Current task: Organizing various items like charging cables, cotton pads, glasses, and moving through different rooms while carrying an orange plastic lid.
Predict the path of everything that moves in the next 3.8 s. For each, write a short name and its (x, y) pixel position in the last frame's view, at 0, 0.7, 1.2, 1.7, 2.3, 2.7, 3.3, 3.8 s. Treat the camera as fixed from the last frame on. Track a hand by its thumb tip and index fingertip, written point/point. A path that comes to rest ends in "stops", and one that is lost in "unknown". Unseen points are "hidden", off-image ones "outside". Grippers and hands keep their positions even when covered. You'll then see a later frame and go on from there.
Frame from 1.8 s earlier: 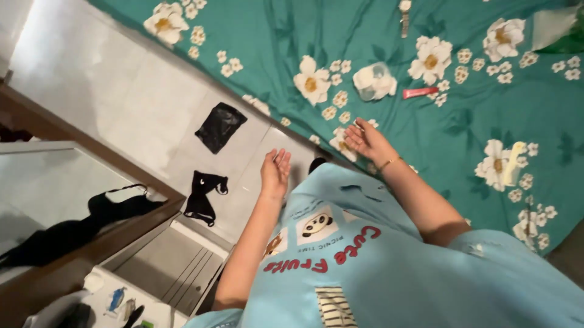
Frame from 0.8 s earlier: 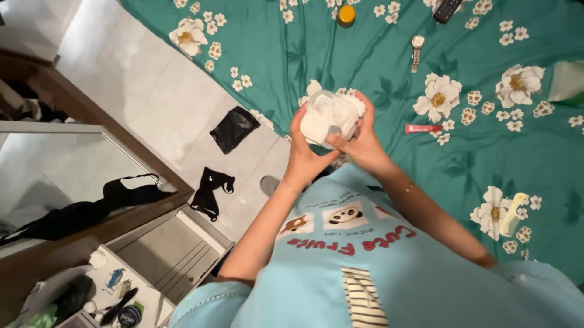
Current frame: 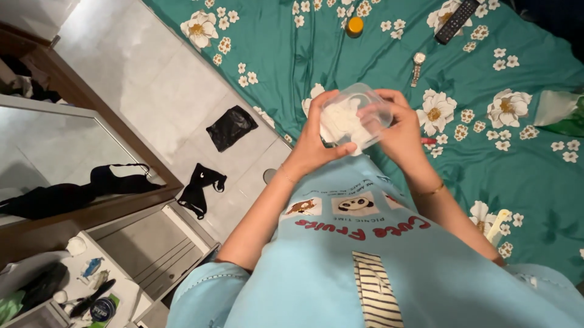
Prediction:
clear plastic box of cotton pads: (354, 118) (342, 107) (340, 105) (339, 95) (345, 93) (335, 86) (345, 89) (345, 88)
left hand: (353, 148)/(335, 92) (338, 133)/(316, 80) (341, 136)/(323, 77) (345, 131)/(315, 67) (350, 133)/(317, 67) (317, 93)/(308, 66) (313, 93)/(317, 69) (325, 99)/(314, 70)
right hand: (363, 119)/(362, 111) (365, 113)/(372, 101) (371, 117)/(372, 101) (366, 121)/(368, 102) (384, 106)/(385, 81) (361, 119)/(383, 91) (366, 112)/(379, 96) (366, 122)/(368, 110)

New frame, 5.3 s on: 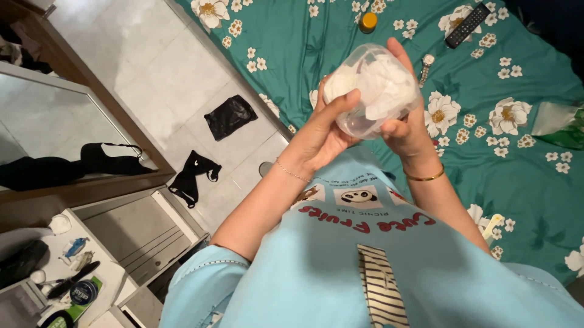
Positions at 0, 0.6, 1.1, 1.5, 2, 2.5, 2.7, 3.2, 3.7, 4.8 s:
clear plastic box of cotton pads: (372, 90) (331, 98) (307, 122) (308, 121) (227, 178) (158, 316) outside outside outside hidden
left hand: (352, 94)/(349, 67) (326, 87)/(334, 79) (302, 102)/(314, 105) (293, 111)/(303, 110) (198, 205)/(206, 192) outside outside outside outside (247, 203)/(251, 198)
right hand: (389, 127)/(390, 42) (389, 95)/(371, 79) (414, 143)/(413, 132) (380, 139)/(383, 126) (230, 169)/(229, 171) outside outside outside outside (339, 178)/(335, 176)

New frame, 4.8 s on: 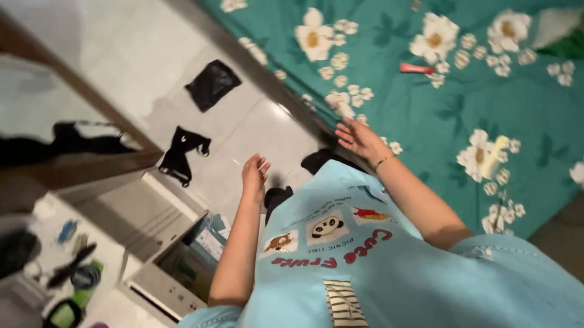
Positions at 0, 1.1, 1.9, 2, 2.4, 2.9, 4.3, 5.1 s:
small pink tube: (417, 68) (328, 88) (182, 271) (168, 293) outside outside hidden hidden
white vanity drawer: (162, 296) (162, 296) (162, 296) (162, 296) (162, 296) (186, 296) (180, 317) (180, 317)
clear drinking glass: outside outside outside outside outside outside outside (269, 276)
left hand: (253, 158)/(257, 155) (301, 119)/(304, 117) (199, 282)/(204, 262) (194, 298)/(201, 276) (179, 312)/(188, 294) (193, 297)/(198, 289) outside (244, 289)/(271, 304)
right hand: (347, 120)/(342, 121) (329, 96)/(329, 99) (198, 241)/(200, 237) (184, 260)/(189, 254) (152, 292)/(159, 285) (133, 303)/(136, 297) (84, 321)/(73, 326) outside

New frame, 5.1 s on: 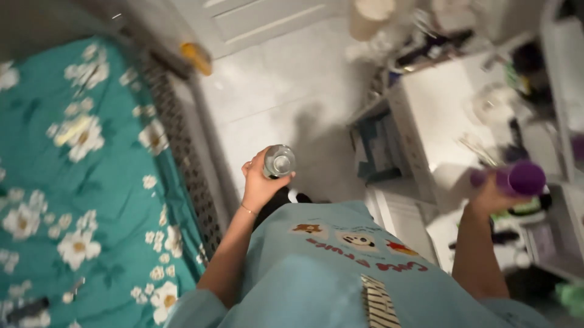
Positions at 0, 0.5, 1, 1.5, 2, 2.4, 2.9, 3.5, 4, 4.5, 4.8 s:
clear drinking glass: (279, 162) (183, 151) (101, 76) (85, 41) (62, 53) (62, 70) (92, 52) (120, 21) outside outside outside
purple plastic cup: (513, 179) (309, 109) outside outside outside outside outside outside outside outside outside
white panelled door: (260, 18) (260, 18) (260, 18) outside outside outside outside (333, 8) (418, 69) stops
left hand: (292, 178)/(278, 150) (189, 161)/(168, 137) (112, 77)/(83, 59) (95, 33)/(70, 27) (69, 53)/(46, 37) (59, 75)/(48, 54) (87, 59)/(81, 32) (116, 31)/outside outside outside outside
right hand: (488, 168)/(536, 193) (294, 119)/(321, 100) (127, 12)/outside outside outside (57, 30)/outside outside outside outside outside outside

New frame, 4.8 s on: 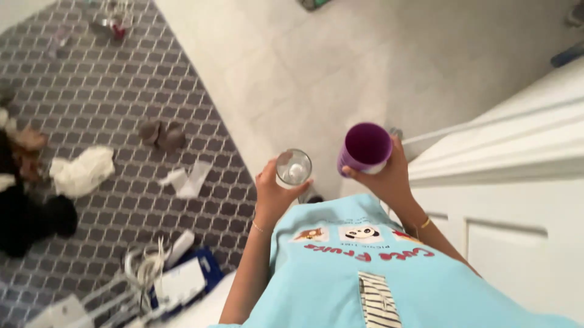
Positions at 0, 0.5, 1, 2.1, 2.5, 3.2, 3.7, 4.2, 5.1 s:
clear drinking glass: (293, 168) outside outside outside outside outside hidden hidden hidden
purple plastic cup: (365, 149) outside outside outside outside outside outside outside hidden
left hand: (311, 180)/(291, 154) (337, 10)/outside outside outside outside outside outside outside outside
right hand: (345, 168)/(372, 134) outside outside outside outside outside outside outside (278, 4)/(288, 9)

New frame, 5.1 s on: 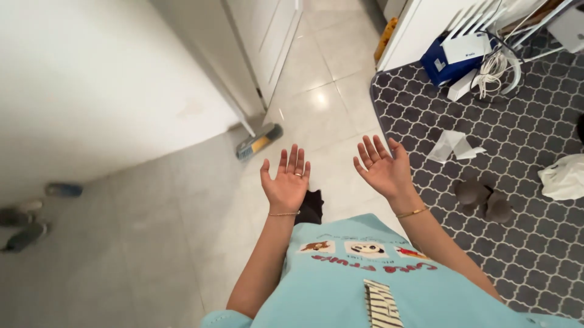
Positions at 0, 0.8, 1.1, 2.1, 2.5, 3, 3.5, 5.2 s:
white panelled door: (269, 36) (269, 36) (269, 36) (269, 36) (269, 36) outside outside outside
left hand: (267, 159)/(284, 152) outside outside outside outside outside outside outside
right hand: (388, 139)/(376, 137) outside outside outside outside outside outside outside

